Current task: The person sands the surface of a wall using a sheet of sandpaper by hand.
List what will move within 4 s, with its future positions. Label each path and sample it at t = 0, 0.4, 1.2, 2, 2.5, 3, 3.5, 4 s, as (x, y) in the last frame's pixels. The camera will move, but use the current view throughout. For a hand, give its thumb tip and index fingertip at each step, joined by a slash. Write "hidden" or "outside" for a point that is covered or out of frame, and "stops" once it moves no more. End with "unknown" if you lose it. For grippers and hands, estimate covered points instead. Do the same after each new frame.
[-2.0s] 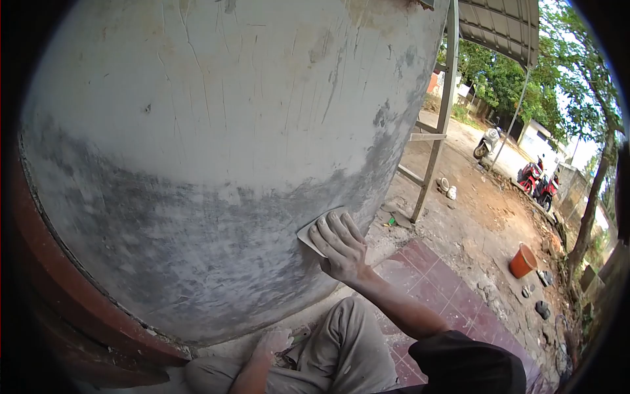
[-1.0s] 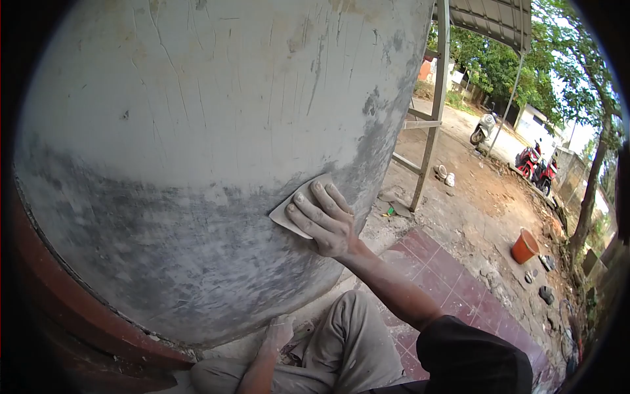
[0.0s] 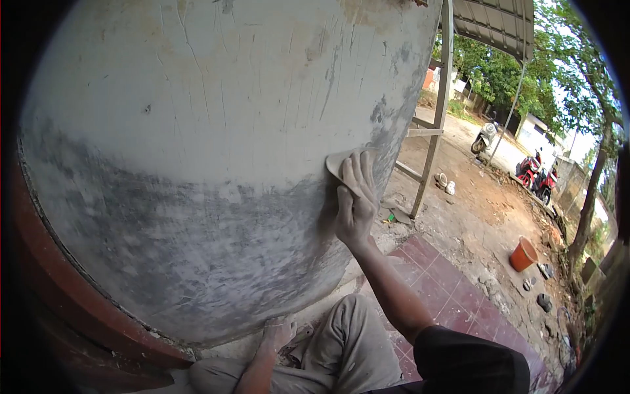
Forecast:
sheet of sandpaper: (350, 167) (353, 155) (280, 184) (339, 154) (348, 95) (267, 155) (330, 164) (348, 169)
right hand: (331, 192)/(331, 166) (326, 172)/(335, 144) (260, 212)/(255, 181) (302, 184)/(332, 136) (307, 118)/(349, 81) (234, 202)/(225, 160) (306, 188)/(313, 153) (331, 183)/(337, 156)

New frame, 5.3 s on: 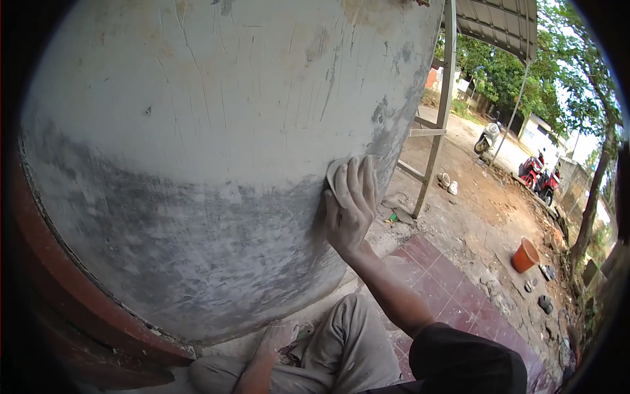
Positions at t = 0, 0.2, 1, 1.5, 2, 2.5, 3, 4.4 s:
sheet of sandpaper: (351, 177) (383, 160) (320, 200) (369, 164) (317, 177) (329, 176) (292, 184) (296, 213)
right hand: (331, 186)/(337, 165) (354, 176)/(360, 156) (312, 216)/(312, 192) (355, 173)/(367, 154) (305, 190)/(308, 168) (351, 168)/(361, 152) (281, 214)/(275, 186) (272, 273)/(268, 222)

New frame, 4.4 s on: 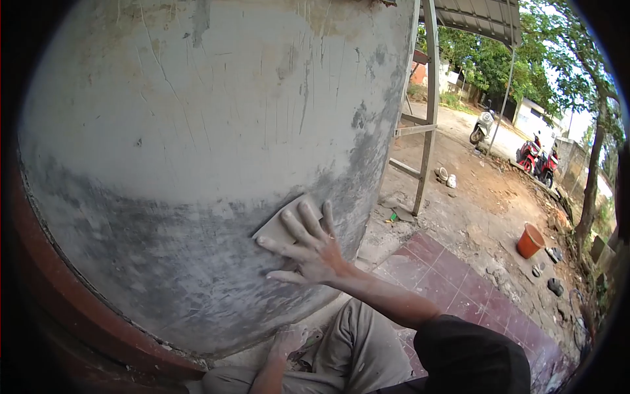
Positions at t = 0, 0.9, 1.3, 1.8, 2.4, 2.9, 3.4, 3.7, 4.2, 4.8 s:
sheet of sandpaper: (287, 223) (365, 174) (282, 237) (90, 160) (70, 146) (92, 130) (212, 183) (142, 131) (249, 159) (280, 180)
left hand: (306, 333)/(304, 330) (325, 315)/(321, 296) (330, 244)/(291, 219) (148, 138)/(66, 155) (97, 150)/(58, 129) (120, 147)/(100, 96) (236, 204)/(230, 156) (182, 134)/(140, 95) (281, 174)/(266, 130) (298, 198)/(298, 158)
right hand: (270, 282)/(261, 234) (307, 211)/(322, 173) (279, 275)/(280, 239) (324, 295)/(341, 272) (348, 276)/(351, 272) (347, 276)/(344, 274) (347, 278)/(345, 276) (342, 280)/(343, 276) (340, 278)/(348, 275) (338, 283)/(347, 275)

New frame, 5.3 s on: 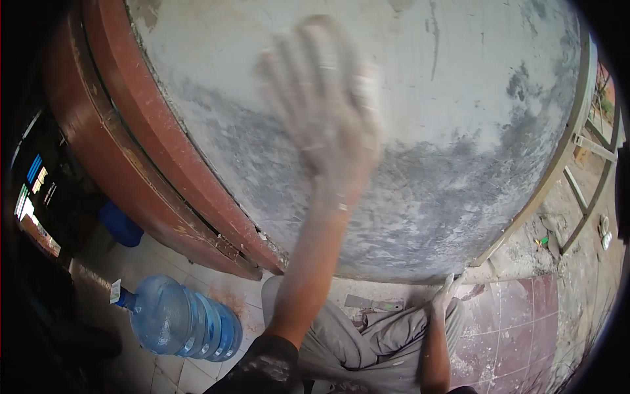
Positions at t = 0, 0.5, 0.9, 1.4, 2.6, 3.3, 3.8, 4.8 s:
sheet of sandpaper: (313, 61) (354, 83) (460, 109) (466, 102) (325, 87) (229, 99) (277, 123) (233, 109)
left hand: (365, 71)/(307, 32) (395, 103)/(396, 55) (503, 160)/(490, 92) (492, 141)/(489, 82) (367, 104)/(314, 59) (268, 96)/(228, 75) (402, 145)/(388, 86) (253, 129)/(250, 120)
right hand: (450, 274)/(463, 272) (454, 276)/(463, 273) (451, 273)/(462, 273) (442, 271)/(460, 274) (448, 276)/(460, 272) (444, 275)/(456, 273) (441, 275)/(461, 275) (421, 289)/(447, 276)

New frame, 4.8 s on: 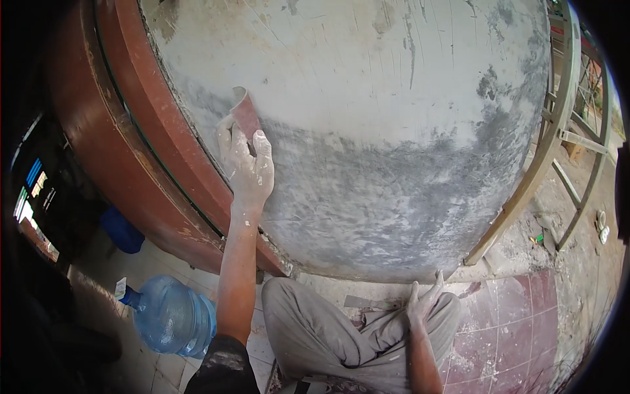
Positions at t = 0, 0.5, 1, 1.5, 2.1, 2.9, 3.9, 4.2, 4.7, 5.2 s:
sheet of sandpaper: (244, 115) (341, 121) (408, 116) (264, 112) (486, 120) (296, 118) (271, 118) (362, 104) (369, 119) (285, 111)
left hand: (261, 133)/(258, 125) (334, 137)/(345, 104) (425, 142)/(439, 111) (293, 117)/(274, 87) (493, 140)/(509, 109) (330, 114)/(302, 85) (303, 120)/(281, 90) (396, 115)/(381, 78) (372, 142)/(392, 121) (313, 122)/(292, 90)

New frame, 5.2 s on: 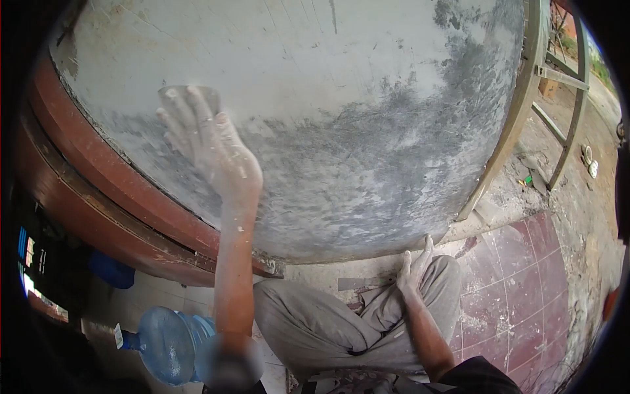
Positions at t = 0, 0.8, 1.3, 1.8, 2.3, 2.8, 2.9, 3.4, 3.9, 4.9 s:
sheet of sandpaper: (190, 110) (268, 84) (274, 89) (242, 110) (367, 93) (258, 108) (193, 122) (220, 101) (344, 67) (414, 62)
left hand: (226, 112)/(193, 82) (278, 113)/(300, 78) (294, 114)/(303, 82) (246, 131)/(273, 107) (375, 119)/(400, 98) (251, 131)/(277, 106) (195, 140)/(209, 113) (250, 120)/(250, 85) (386, 87)/(410, 61) (447, 88)/(465, 58)
right hand: (406, 253)/(430, 237) (423, 254)/(444, 241) (419, 247)/(437, 234) (437, 251)/(455, 243) (428, 250)/(447, 238) (438, 252)/(453, 242) (437, 251)/(452, 241) (421, 249)/(435, 237) (395, 260)/(421, 241) (408, 254)/(430, 239)

